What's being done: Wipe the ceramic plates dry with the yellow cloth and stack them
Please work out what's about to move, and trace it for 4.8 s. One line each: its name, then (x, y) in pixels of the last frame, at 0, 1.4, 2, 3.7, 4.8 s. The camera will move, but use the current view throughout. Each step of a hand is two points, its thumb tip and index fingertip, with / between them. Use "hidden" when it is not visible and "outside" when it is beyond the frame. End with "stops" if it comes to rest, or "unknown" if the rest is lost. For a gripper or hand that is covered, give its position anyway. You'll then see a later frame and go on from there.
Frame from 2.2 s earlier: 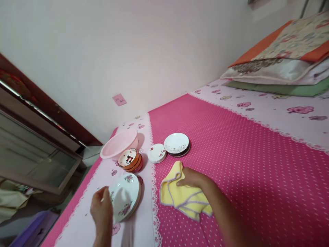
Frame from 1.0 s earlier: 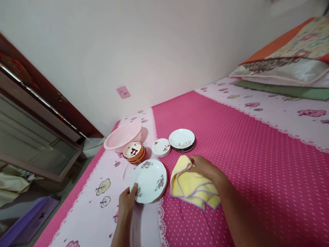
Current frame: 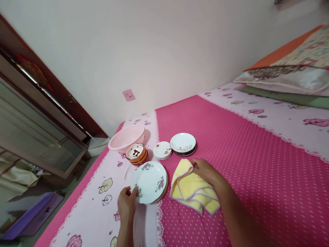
white plate with pink flowers: (149, 182) (155, 161) (155, 164) hidden (177, 160)
yellow cloth: (192, 187) (191, 187) (189, 186) (172, 171) (170, 177)
left hand: (137, 185)/(132, 188) (146, 166)/(144, 161) (144, 169)/(143, 164) unknown
right hand: (191, 170)/(190, 169) (186, 160)/(193, 166) (186, 160)/(189, 160) (167, 175)/(159, 169) (166, 169)/(160, 161)

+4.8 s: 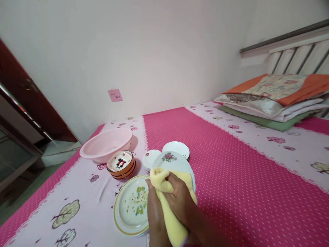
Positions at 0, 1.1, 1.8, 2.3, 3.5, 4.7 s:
white plate with pink flowers: (173, 173) (162, 178) (185, 197) (199, 209) (190, 222) (160, 181)
yellow cloth: (170, 196) (182, 202) (201, 173) (199, 174) (200, 211) (179, 188)
left hand: (151, 178)/(165, 174) (141, 180)/(152, 172) (166, 177)/(171, 174) (178, 179)/(186, 178) (184, 199)/(188, 198) (143, 179)/(145, 171)
right hand: (164, 184)/(157, 175) (176, 207)/(169, 208) (201, 158)/(199, 156) (197, 174)/(195, 169) (186, 194)/(189, 194) (177, 168)/(172, 162)

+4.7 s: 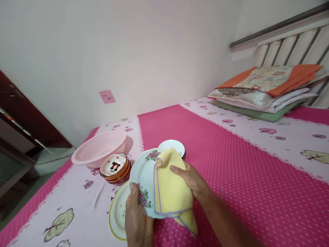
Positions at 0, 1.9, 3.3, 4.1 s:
white plate with pink flowers: (154, 183) (158, 183) (163, 188) (150, 190)
yellow cloth: (173, 189) (175, 184) (183, 186) (171, 189)
right hand: (170, 168)/(167, 162) (170, 169)/(166, 166) (177, 165)/(168, 165) (170, 171)/(160, 168)

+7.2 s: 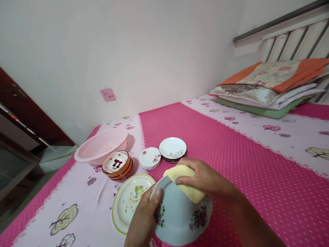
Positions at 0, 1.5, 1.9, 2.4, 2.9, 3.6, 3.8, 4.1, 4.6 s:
white plate with pink flowers: (181, 209) (163, 191) (148, 179) (126, 181) (154, 177) (203, 145) (205, 146) (201, 145) (201, 145)
yellow cloth: (186, 183) (183, 179) (172, 191) (180, 210) (191, 201) stops
left hand: (161, 188)/(163, 182) (139, 180)/(142, 174) (128, 185)/(131, 177) (122, 200)/(119, 193) (135, 182)/(137, 175) (140, 179)/(144, 175) (142, 179)/(146, 175) (143, 180)/(146, 175) (134, 183)/(137, 177)
right hand: (176, 181)/(177, 176) (174, 170)/(167, 167) (164, 171)/(158, 164) (165, 203)/(161, 198) (174, 164)/(171, 172) (209, 152)/(209, 152) (208, 153)/(208, 153) (203, 154)/(203, 153) (207, 154)/(208, 151)

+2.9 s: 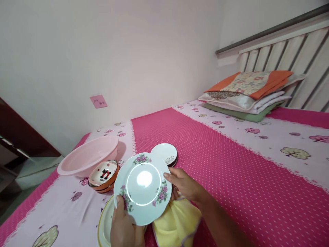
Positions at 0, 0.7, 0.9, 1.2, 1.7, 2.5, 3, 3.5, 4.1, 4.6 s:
white plate with pink flowers: (143, 188) (192, 150) (194, 151) (191, 149) stops
yellow cloth: (176, 222) (176, 222) (176, 222) (176, 222) (176, 222) (176, 222) (167, 217) (173, 211) (173, 207) (173, 207)
left hand: (123, 194)/(127, 187) (129, 191)/(133, 186) (131, 190)/(135, 186) (132, 191)/(135, 185) (123, 196)/(125, 189) (113, 199)/(115, 193) (67, 224)/(70, 217) outside outside outside
right hand: (163, 173)/(161, 180) (198, 157)/(199, 157) (198, 158)/(199, 158) (193, 159)/(194, 158) (197, 159)/(198, 156) (196, 160)/(196, 159) (162, 220)/(159, 199) (163, 218)/(161, 201) (160, 217)/(160, 200) (163, 213)/(162, 201)

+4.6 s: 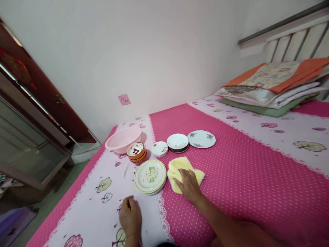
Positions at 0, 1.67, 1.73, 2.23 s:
right hand: (176, 178)/(176, 172) (174, 170)/(176, 172) stops

